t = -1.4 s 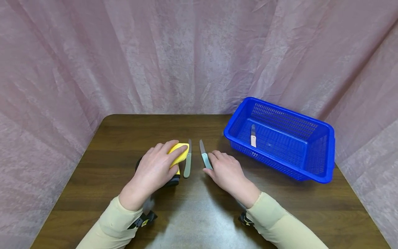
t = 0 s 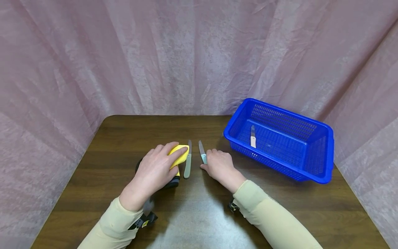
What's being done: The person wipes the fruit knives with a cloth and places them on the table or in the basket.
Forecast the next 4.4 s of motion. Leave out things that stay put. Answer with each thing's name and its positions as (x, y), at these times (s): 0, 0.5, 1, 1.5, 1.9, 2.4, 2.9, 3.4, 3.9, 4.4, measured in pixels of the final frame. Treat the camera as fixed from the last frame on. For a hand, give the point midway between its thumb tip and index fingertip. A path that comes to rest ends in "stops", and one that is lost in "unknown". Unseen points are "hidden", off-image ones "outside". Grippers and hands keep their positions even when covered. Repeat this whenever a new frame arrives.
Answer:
yellow and black handheld cleaning tool: (178, 159) (180, 158) (182, 155) (185, 146) (186, 145) (186, 145) (194, 151) (197, 155) (196, 154) (193, 153)
fruit knife with light blue handle: (204, 158) (206, 158) (210, 159) (214, 155) (216, 151) (214, 148) stops
left hand: (179, 157) (181, 155) (183, 152) (187, 143) (188, 141) (188, 141) (195, 147) stops
right hand: (204, 163) (208, 163) (214, 165) (219, 161) (220, 157) (219, 152) stops

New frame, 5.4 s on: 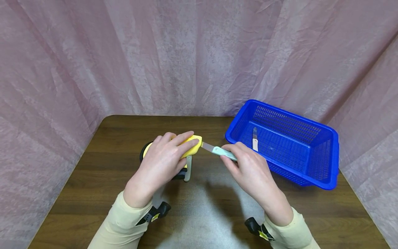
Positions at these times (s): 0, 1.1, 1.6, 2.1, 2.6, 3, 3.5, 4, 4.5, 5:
yellow and black handheld cleaning tool: (188, 152) (183, 149) (197, 158) (199, 160) (198, 159) (194, 157) (191, 154) (186, 152) (183, 150) (178, 148)
left hand: (190, 148) (185, 145) (197, 154) (199, 157) (198, 156) (195, 154) (192, 151) (189, 148) (185, 146) (181, 144)

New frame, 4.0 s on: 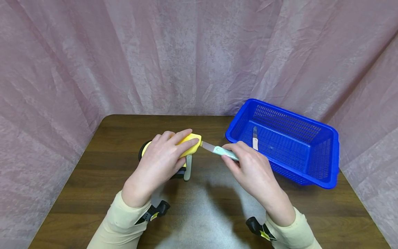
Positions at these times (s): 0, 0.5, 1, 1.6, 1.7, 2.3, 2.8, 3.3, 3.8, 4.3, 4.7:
yellow and black handheld cleaning tool: (187, 151) (183, 149) (179, 148) (182, 147) (182, 147) (183, 147) (183, 148) (184, 148) (185, 149) (189, 150) (191, 150)
left hand: (189, 148) (185, 145) (181, 143) (183, 143) (184, 143) (185, 143) (185, 144) (185, 144) (187, 145) (190, 146) (192, 146)

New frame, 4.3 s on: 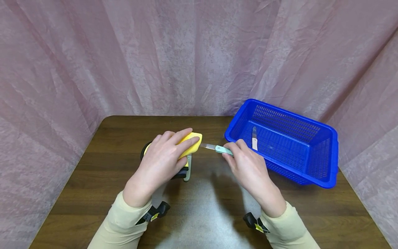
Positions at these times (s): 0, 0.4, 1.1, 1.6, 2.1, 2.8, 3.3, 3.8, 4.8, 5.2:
yellow and black handheld cleaning tool: (188, 150) (190, 151) (200, 157) (198, 155) (192, 152) (182, 146) (180, 144) (199, 154) (196, 153) (193, 151)
left hand: (190, 147) (192, 147) (201, 155) (199, 154) (193, 150) (184, 143) (183, 141) (199, 153) (196, 151) (194, 148)

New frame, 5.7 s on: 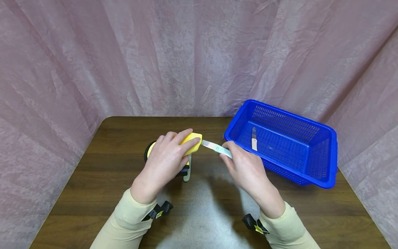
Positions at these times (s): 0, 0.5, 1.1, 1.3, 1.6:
fruit knife with light blue handle: (218, 148) (218, 148) (221, 146) (224, 145) (230, 144)
right hand: (219, 152) (220, 152) (224, 151) (227, 150) (233, 147)

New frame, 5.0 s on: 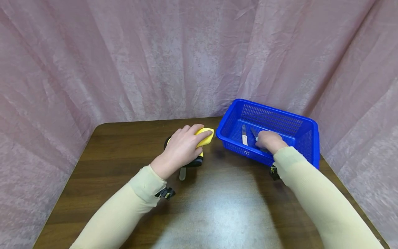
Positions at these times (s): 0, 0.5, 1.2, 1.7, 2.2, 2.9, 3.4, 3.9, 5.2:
yellow and black handheld cleaning tool: (201, 140) (201, 142) (195, 144) (187, 147) (179, 151) (170, 158) (167, 160) (167, 161) (171, 160)
fruit knife with pale green handle: (183, 172) (183, 172) (183, 172) (183, 172) (183, 172) (183, 172) (183, 172) (188, 158) (203, 155)
left hand: (204, 139) (203, 140) (197, 142) (189, 144) (181, 149) (172, 156) (170, 157) (169, 159) (174, 157)
right hand: (258, 145) (256, 145) (247, 135) (223, 129) (201, 143) (185, 155) (182, 158) (181, 157) (205, 163)

